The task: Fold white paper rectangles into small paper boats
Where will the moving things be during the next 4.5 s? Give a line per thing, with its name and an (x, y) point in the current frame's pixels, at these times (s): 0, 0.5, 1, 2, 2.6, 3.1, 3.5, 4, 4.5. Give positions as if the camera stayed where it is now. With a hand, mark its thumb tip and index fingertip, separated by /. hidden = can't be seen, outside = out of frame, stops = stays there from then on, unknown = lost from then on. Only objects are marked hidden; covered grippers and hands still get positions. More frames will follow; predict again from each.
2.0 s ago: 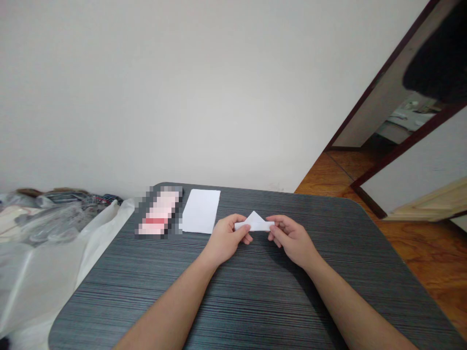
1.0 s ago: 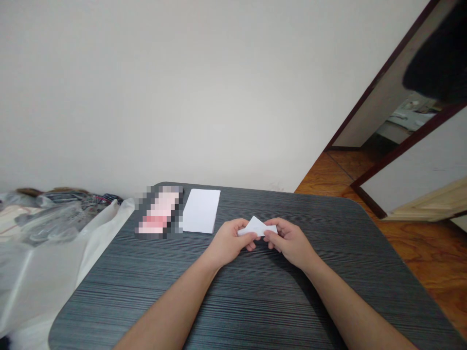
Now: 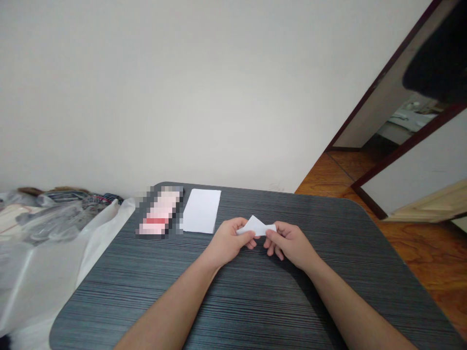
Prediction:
left hand: (256, 234)/(257, 233) (259, 236)/(259, 233) (260, 237)/(259, 235) (253, 227)/(253, 223) (260, 239)/(260, 231) (258, 240)/(259, 239) (259, 242)/(258, 244) (258, 242)/(257, 246) (260, 238)/(259, 241)

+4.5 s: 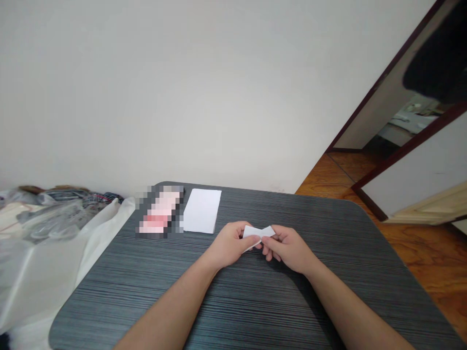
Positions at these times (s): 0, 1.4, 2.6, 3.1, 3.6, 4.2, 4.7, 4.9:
left hand: (261, 239)/(260, 242) (256, 234)/(257, 233) (255, 229)/(255, 241) (257, 231)/(265, 235) stops
right hand: (263, 239)/(263, 245) (268, 232)/(267, 234) (270, 234)/(262, 227) (269, 234)/(264, 233) (269, 231)/(267, 237) (267, 235)/(263, 236) (268, 233)/(269, 243) (267, 233)/(268, 243)

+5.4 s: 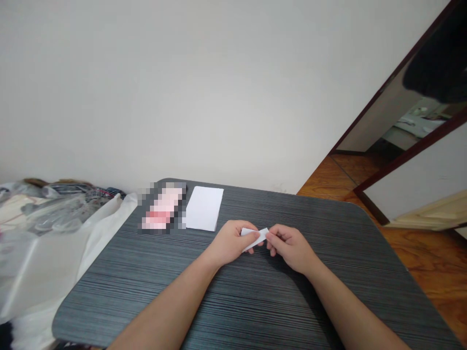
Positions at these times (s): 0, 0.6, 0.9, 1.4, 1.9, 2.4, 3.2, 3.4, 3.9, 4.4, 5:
folded white paper: (255, 235) (255, 235) (255, 236) (254, 242) (253, 243) (251, 241) (266, 228) (262, 224) (261, 226) (264, 224) (261, 231)
left hand: (261, 233)/(263, 241) (259, 232)/(263, 239) (260, 233)/(263, 239) (261, 236)/(262, 241) (261, 237)/(263, 242) (246, 215)/(256, 222) (253, 228)/(254, 234) (250, 226)/(251, 232) (251, 226)/(253, 231) (252, 227)/(254, 238) (260, 234)/(264, 232)
right hand: (268, 235)/(269, 246) (270, 236)/(264, 236) (271, 237)/(265, 240) (269, 238)/(262, 237) (266, 238)/(267, 250) (270, 234)/(271, 244) (275, 228)/(269, 235) (285, 221)/(277, 218) (273, 228)/(273, 229) (276, 226)/(278, 228) (271, 232)/(271, 235)

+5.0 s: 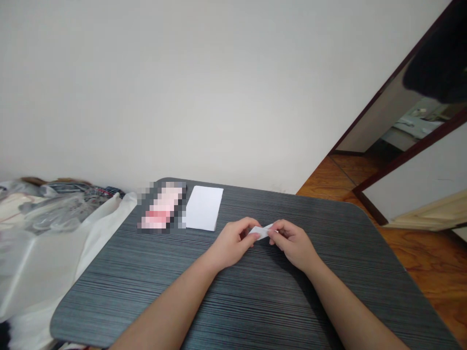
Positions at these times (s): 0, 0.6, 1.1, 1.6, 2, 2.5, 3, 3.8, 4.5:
left hand: (260, 234)/(263, 232) (258, 235)/(261, 241) (256, 230)/(257, 240) (257, 229)/(260, 236) (257, 231)/(264, 235) (260, 233)/(262, 242) (259, 232)/(261, 240) (258, 232)/(260, 231) (258, 233)/(262, 240)
right hand: (270, 232)/(271, 235) (270, 232)/(265, 235) (270, 233)/(265, 231) (270, 235)/(263, 228) (268, 235)/(262, 235) (270, 232)/(269, 241) (266, 233)/(264, 237) (266, 234)/(265, 232) (267, 236)/(266, 242)

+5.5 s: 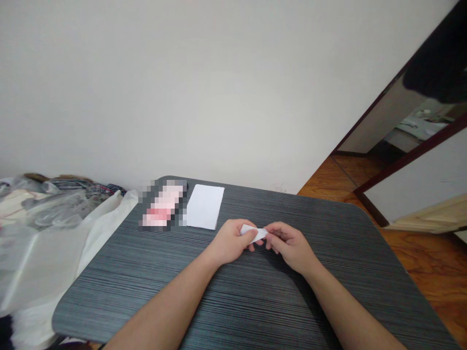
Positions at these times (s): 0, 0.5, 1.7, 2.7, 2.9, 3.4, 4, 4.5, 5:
folded white paper: (255, 232) (254, 233) (255, 240) (256, 237) (256, 236) (258, 230) (259, 234) (263, 244) (261, 238)
left hand: (258, 231)/(262, 238) (260, 233)/(263, 238) (261, 236)/(263, 243) (258, 228)/(261, 241) (258, 229)/(261, 241) (255, 223)/(257, 224) (256, 226)/(259, 224) (264, 239)/(269, 235) (268, 247)/(268, 231)
right hand: (268, 236)/(264, 234) (271, 237)/(263, 240) (265, 239)/(265, 248) (269, 234)/(269, 244) (268, 236)/(270, 246) (275, 230)/(277, 239) (273, 233)/(268, 226) (271, 232)/(268, 227) (265, 238)/(262, 225)

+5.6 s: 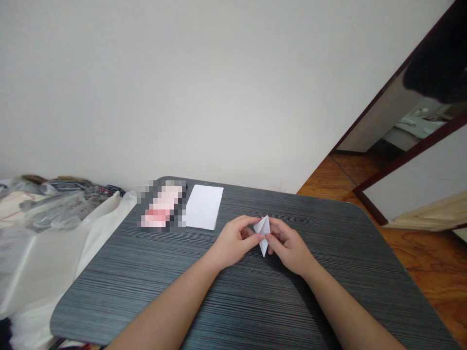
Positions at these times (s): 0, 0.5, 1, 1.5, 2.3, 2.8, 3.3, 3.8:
left hand: (263, 236)/(264, 223) (256, 230)/(260, 214) (256, 226)/(259, 219) (255, 225)/(257, 222) (260, 235)/(260, 229) (261, 234)/(259, 229) (262, 239)/(261, 239) (264, 243)/(263, 245)
right hand: (267, 236)/(261, 222) (274, 231)/(263, 225) (276, 232)/(265, 224) (275, 235)/(262, 225) (269, 233)/(268, 245) stops

